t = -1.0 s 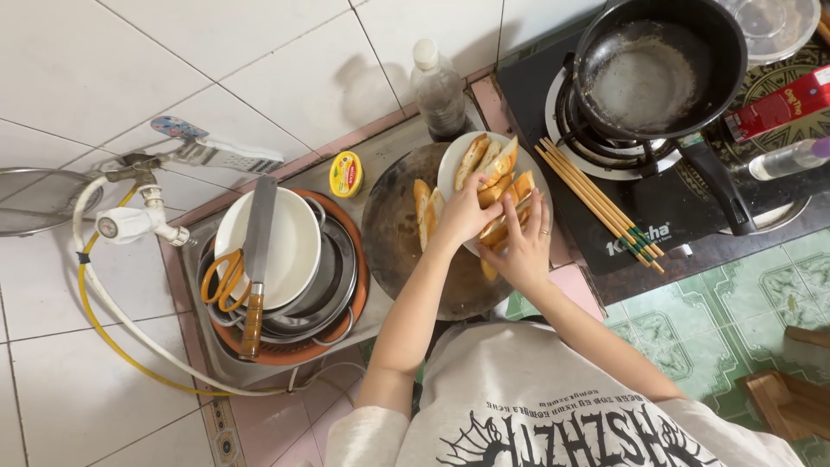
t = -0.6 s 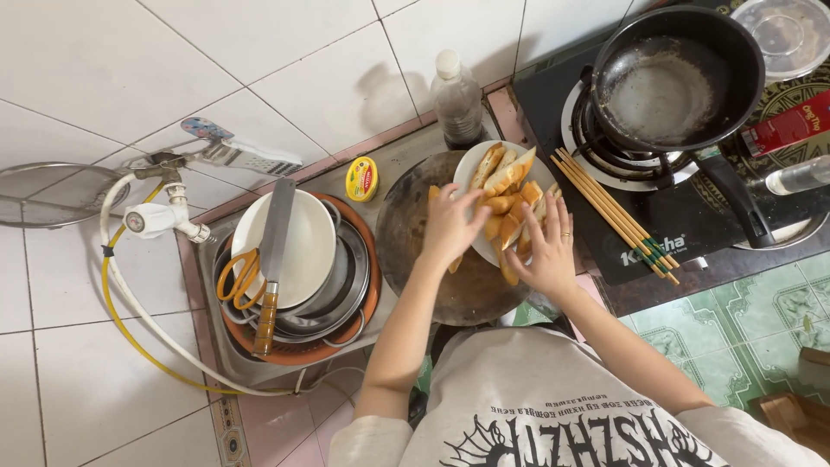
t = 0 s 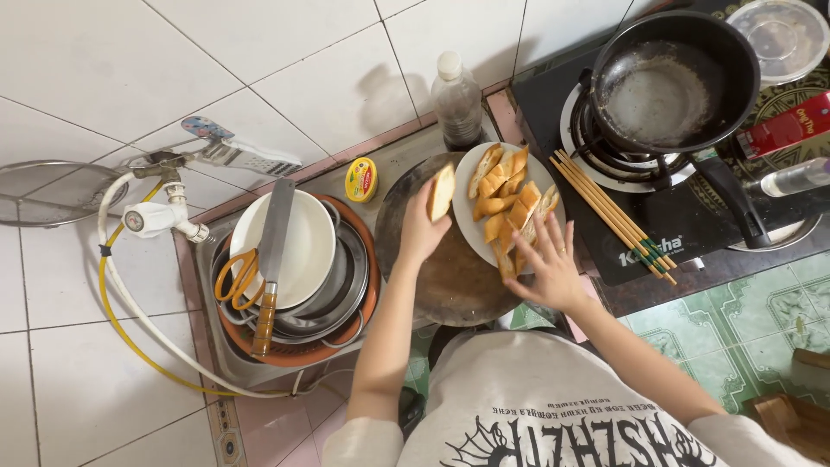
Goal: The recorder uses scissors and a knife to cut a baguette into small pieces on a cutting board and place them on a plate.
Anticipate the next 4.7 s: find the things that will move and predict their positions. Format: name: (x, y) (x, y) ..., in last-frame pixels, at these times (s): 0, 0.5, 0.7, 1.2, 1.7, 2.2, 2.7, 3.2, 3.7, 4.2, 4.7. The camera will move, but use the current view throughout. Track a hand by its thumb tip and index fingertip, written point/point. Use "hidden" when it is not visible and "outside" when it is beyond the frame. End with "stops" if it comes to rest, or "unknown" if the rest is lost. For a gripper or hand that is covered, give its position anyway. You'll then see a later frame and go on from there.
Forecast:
white oval plate: (507, 206) (507, 206) (507, 206) (507, 206) (507, 206) (507, 206) (507, 206) (507, 206) (514, 202) (513, 204) (489, 210)
long baguette slice: (436, 192) (475, 159) (476, 158) (477, 157) (470, 158) (470, 158) (470, 158) (479, 154) (378, 214) stops
long baguette slice: (444, 192) (485, 169) (487, 168) (487, 166) (514, 178) stops
baguette slice: (504, 263) (504, 263) (504, 263) (504, 263) (504, 263) (477, 256) (484, 162) (495, 163) (393, 205) stops
left hand: (447, 218)/(431, 179) (481, 190)/(466, 170) (475, 189)/(464, 179) (480, 189)/(470, 181) (489, 223)/(476, 212) (483, 269)/(468, 257) (478, 188)/(465, 177) (482, 176)/(474, 160) (495, 159)/(483, 137) (490, 156)/(471, 133) (458, 179)/(431, 166)
right hand: (506, 275)/(515, 228) (513, 288)/(502, 274) (511, 281)/(500, 272) (498, 289)/(495, 266) (524, 218)/(526, 189) (482, 234)/(481, 197) (493, 229)/(495, 188) (492, 224)/(496, 186) (539, 263)/(558, 234) (548, 265)/(571, 244) (527, 243)/(538, 230)

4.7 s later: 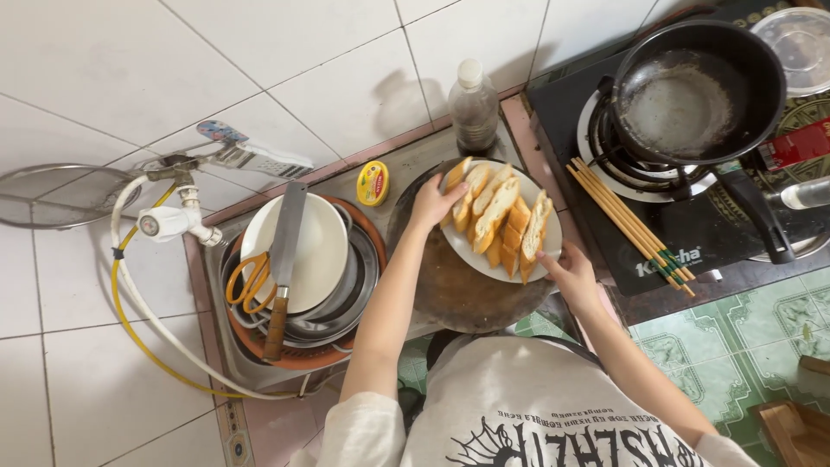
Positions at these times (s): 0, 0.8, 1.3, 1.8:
white oval plate: (502, 221) (453, 212) (439, 219) (439, 219)
left hand: (469, 188)/(441, 174) (403, 212)/(390, 224) (279, 290)/(254, 277) (284, 297)/(262, 271)
right hand: (540, 254)/(550, 241) (494, 200)/(522, 175) (523, 293)/(524, 268) (470, 327)/(473, 304)

